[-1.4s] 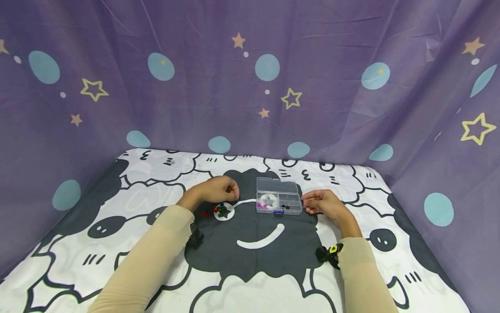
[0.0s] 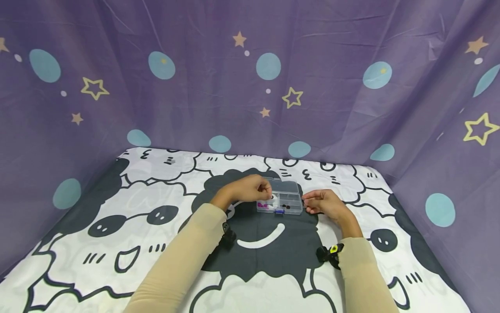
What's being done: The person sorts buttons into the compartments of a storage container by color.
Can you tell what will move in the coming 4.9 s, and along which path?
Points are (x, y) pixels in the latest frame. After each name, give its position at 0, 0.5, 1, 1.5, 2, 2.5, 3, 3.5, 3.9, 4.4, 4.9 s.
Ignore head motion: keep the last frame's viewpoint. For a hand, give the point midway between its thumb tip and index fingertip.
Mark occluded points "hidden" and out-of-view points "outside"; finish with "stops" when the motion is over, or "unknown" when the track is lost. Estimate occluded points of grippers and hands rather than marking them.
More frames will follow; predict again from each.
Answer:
dark brown button: (272, 197) (280, 198) (285, 199) (283, 206) stops
left hand: (264, 198) (272, 198) (278, 199) (277, 199) (267, 197) (251, 196) (232, 194) (220, 197) (218, 199) (216, 203) (217, 207)

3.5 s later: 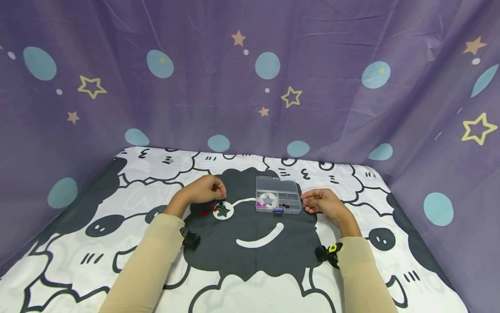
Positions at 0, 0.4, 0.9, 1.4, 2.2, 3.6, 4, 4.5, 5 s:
left hand: (219, 197) (217, 199) (215, 203) (215, 206) (216, 208) (218, 209) (218, 209) (217, 207) (220, 205)

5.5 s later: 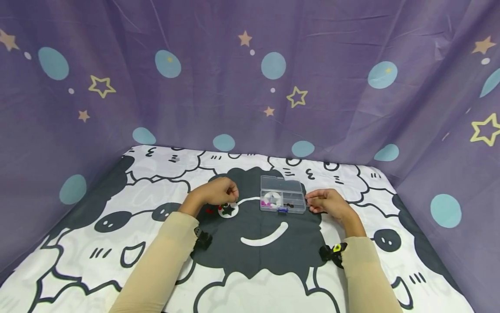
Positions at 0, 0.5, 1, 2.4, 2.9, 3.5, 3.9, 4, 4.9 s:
green button: (236, 202) (245, 196) (254, 194) (268, 196) stops
left hand: (230, 199) (239, 193) (248, 192) (242, 192) (221, 198) (215, 204) stops

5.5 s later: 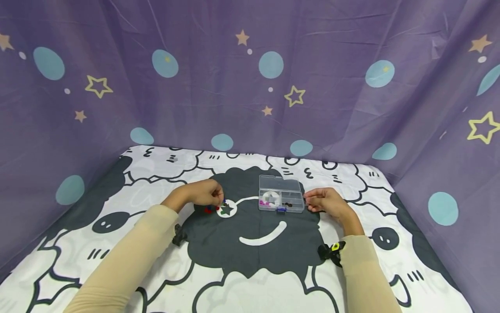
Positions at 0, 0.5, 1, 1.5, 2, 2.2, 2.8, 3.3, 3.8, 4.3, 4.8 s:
green button: (223, 204) (225, 200) (233, 196) (243, 193) (254, 192) (259, 193) (263, 194) stops
left hand: (214, 204) (219, 199) (227, 194) (237, 192) (248, 191) (253, 192) (255, 192) (245, 195) (229, 199) (220, 205) (216, 212)

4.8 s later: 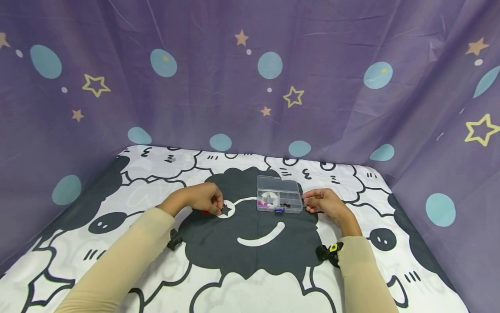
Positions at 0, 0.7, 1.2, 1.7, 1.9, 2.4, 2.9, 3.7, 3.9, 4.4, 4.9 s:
green button: (220, 213) (221, 212) (221, 208) (221, 199) (224, 197) (233, 196) (245, 194) (259, 193) (261, 193) (266, 194) (266, 194)
left hand: (214, 212) (213, 213) (211, 210) (213, 198) (217, 196) (228, 194) (240, 193) (253, 193) (254, 193) (248, 192) (232, 195)

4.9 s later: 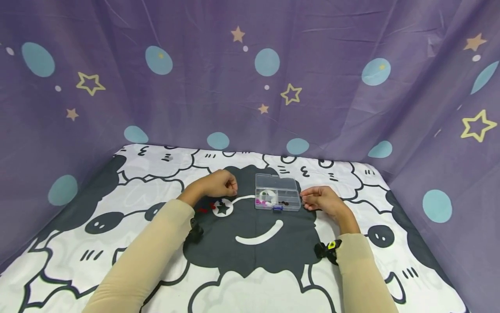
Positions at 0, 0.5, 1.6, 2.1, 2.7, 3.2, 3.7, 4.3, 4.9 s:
blue button: (212, 201) (212, 201) (212, 201) (212, 200) (216, 198) (222, 196) (231, 192) (245, 189) (260, 189)
left hand: (229, 194) (215, 197) (206, 201) (203, 201) (207, 199) (215, 196) (225, 193) (238, 190) (253, 189)

